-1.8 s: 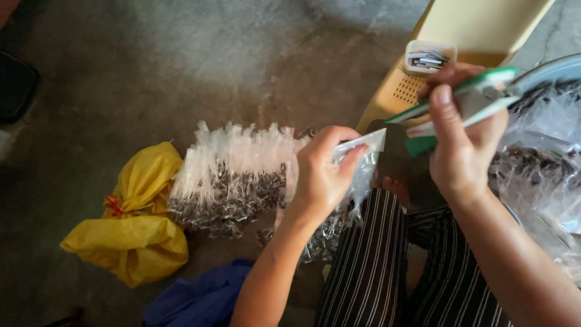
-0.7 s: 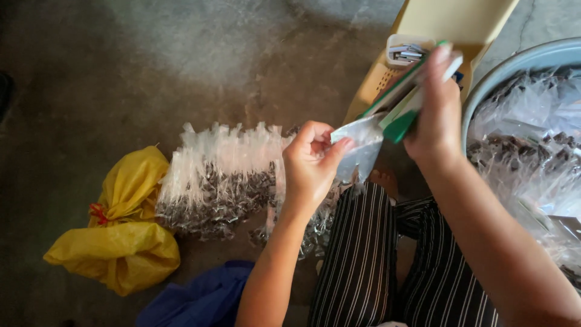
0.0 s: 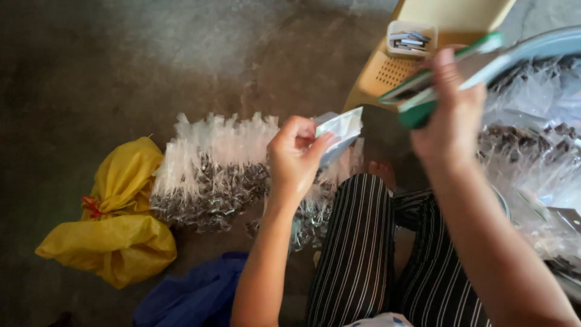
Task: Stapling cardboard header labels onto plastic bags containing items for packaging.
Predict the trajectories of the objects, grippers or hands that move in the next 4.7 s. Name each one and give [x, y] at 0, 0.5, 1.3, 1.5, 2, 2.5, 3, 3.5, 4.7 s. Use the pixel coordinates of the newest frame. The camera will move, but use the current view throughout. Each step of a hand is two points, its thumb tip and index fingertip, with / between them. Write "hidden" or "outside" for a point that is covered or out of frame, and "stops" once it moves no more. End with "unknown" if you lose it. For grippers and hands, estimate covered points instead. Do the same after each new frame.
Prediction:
green and white stapler: [440, 82] [397, 87] [385, 90] [428, 83] [401, 133] [432, 150] [464, 176] hidden [359, 219]
bundle of plastic bags with header label: [339, 134] [367, 155] [372, 151] [364, 143] [366, 131] [379, 154] [423, 198] hidden hidden
black basin of cardboard labels: hidden hidden hidden hidden hidden [504, 324] [504, 324] [504, 324] [464, 321]
left hand: [331, 135]/[320, 132] [354, 142]/[348, 139] [358, 143]/[350, 138] [348, 142]/[345, 136] [389, 162]/[340, 108] [343, 124]/[346, 94] [429, 182]/[442, 166] [417, 209]/[422, 190] [343, 197]/[354, 195]
right hand: [451, 55]/[445, 55] [389, 65]/[385, 82] [372, 79]/[376, 92] [411, 79]/[413, 67] [383, 140]/[398, 128] [411, 160]/[411, 144] [458, 188]/[474, 165] outside outside

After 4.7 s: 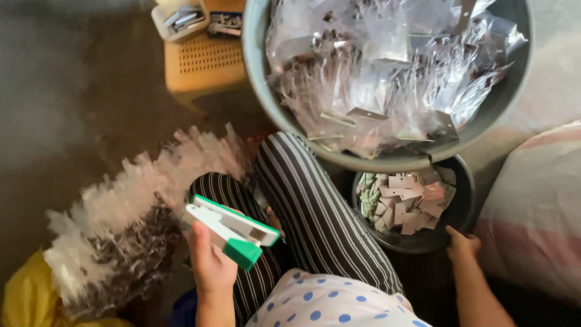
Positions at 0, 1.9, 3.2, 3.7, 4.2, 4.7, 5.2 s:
green and white stapler: [232, 231] [266, 221] hidden hidden [227, 200] [223, 203] [192, 123]
black basin of cardboard labels: [413, 202] [155, 64] [146, 104] stops
handful of cardboard labels: hidden hidden hidden [152, 125] [133, 69] [225, 70] [182, 72]
left hand: [196, 229]/[218, 210] [264, 226]/[248, 221] unknown
right hand: [445, 223]/[461, 231] [238, 84]/[239, 87] [157, 132]/[132, 117] [148, 129]/[143, 127] [124, 62]/[127, 58] [226, 54]/[228, 58] [200, 144]/[188, 120]

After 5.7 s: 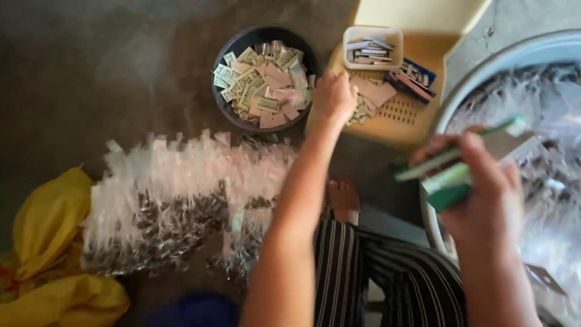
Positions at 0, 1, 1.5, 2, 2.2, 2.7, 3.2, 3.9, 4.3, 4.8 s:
green and white stapler: [463, 163] [401, 142] [424, 146] [441, 148] [428, 123] [405, 147] [465, 193] [455, 193] [462, 177] [416, 119]
folded cardboard header label: hidden [364, 125] [385, 136] [400, 143] [370, 138] [354, 159] [333, 231] [357, 212] [360, 215] [356, 191]
small clear plastic bag of items: hidden hidden hidden [261, 147] [273, 145] [327, 201] [350, 262] [348, 240] [360, 246] [370, 214]
left hand: [357, 84]/[348, 79] [339, 139]/[332, 136] [285, 155]/[283, 153] [265, 156]/[263, 153] [253, 128]/[254, 125] [310, 170]/[317, 172] [362, 249]/[330, 174] [362, 232]/[349, 180] [362, 245]/[356, 230] [369, 190]/[358, 183]
right hand: [473, 138]/[464, 134] [383, 134]/[388, 121] unknown

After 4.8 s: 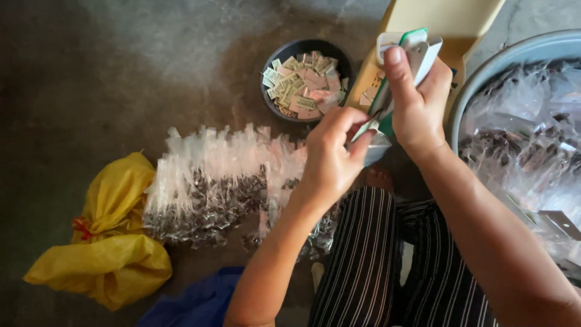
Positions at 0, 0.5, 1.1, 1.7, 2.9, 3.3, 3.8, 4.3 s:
green and white stapler: [406, 77] [422, 111] [473, 175] [379, 120] [452, 115] [448, 119] [473, 124] [432, 104]
folded cardboard header label: [365, 133] [369, 125] [439, 156] [342, 119] [380, 134] [377, 136] [394, 134] [379, 149]
small clear plastic bag of items: [375, 150] [364, 155] [396, 171] [354, 150] hidden hidden hidden hidden
small clear plastic bag of items: hidden hidden [302, 175] [335, 99] [380, 158] [377, 162] [376, 168] [379, 172]
left hand: [374, 133]/[366, 124] [372, 136]/[376, 121] [308, 183]/[306, 185] [340, 137]/[334, 138] [365, 151]/[349, 118] [366, 159]/[359, 126] [382, 183]/[381, 148] [377, 149]/[369, 144]
right hand: [396, 55]/[390, 63] [386, 131]/[394, 111] [454, 150]/[461, 154] [362, 132]/[379, 116] [404, 134]/[428, 107] [404, 141]/[423, 118] [410, 139]/[440, 115] [421, 93]/[423, 101]

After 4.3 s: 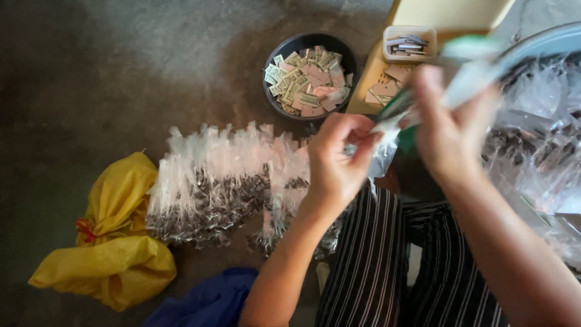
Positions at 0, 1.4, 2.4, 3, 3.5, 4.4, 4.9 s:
green and white stapler: [436, 84] [436, 65] [493, 77] [426, 99] [424, 96] [420, 92] [481, 127]
folded cardboard header label: [381, 133] [398, 119] [344, 104] [376, 108] [374, 107] [371, 105] [365, 143]
small clear plastic bag of items: [381, 156] [398, 141] [354, 139] [368, 142] [371, 135] [376, 123] hidden
small clear plastic bag of items: hidden hidden hidden hidden [327, 153] [354, 56] [406, 152]
left hand: [379, 132]/[371, 128] [401, 117]/[391, 112] [331, 114]/[330, 109] [361, 113]/[362, 102] [340, 158]/[325, 160] [352, 82]/[341, 75] [413, 152]/[397, 89]
right hand: [424, 72]/[426, 81] [426, 52]/[425, 73] [488, 60]/[457, 63] [397, 110]/[405, 92] unknown

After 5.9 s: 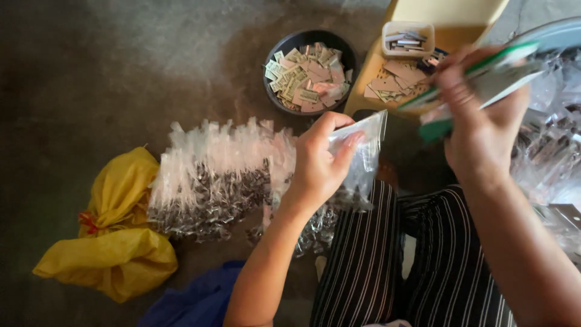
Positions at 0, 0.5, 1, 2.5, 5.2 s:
green and white stapler: [477, 84] [400, 90] [398, 94] [388, 122] hidden
folded cardboard header label: [360, 127] [356, 141] [362, 142] [356, 119] hidden
small clear plastic bag of items: [359, 168] [368, 173] [374, 167] [366, 140] hidden
left hand: [363, 134]/[353, 126] [367, 141]/[359, 134] [373, 144]/[361, 131] [370, 146]/[339, 108] [350, 166]/[349, 159]
right hand: [436, 81]/[447, 75] [387, 72]/[391, 90] [383, 73]/[388, 91] [373, 130]/[387, 118] unknown

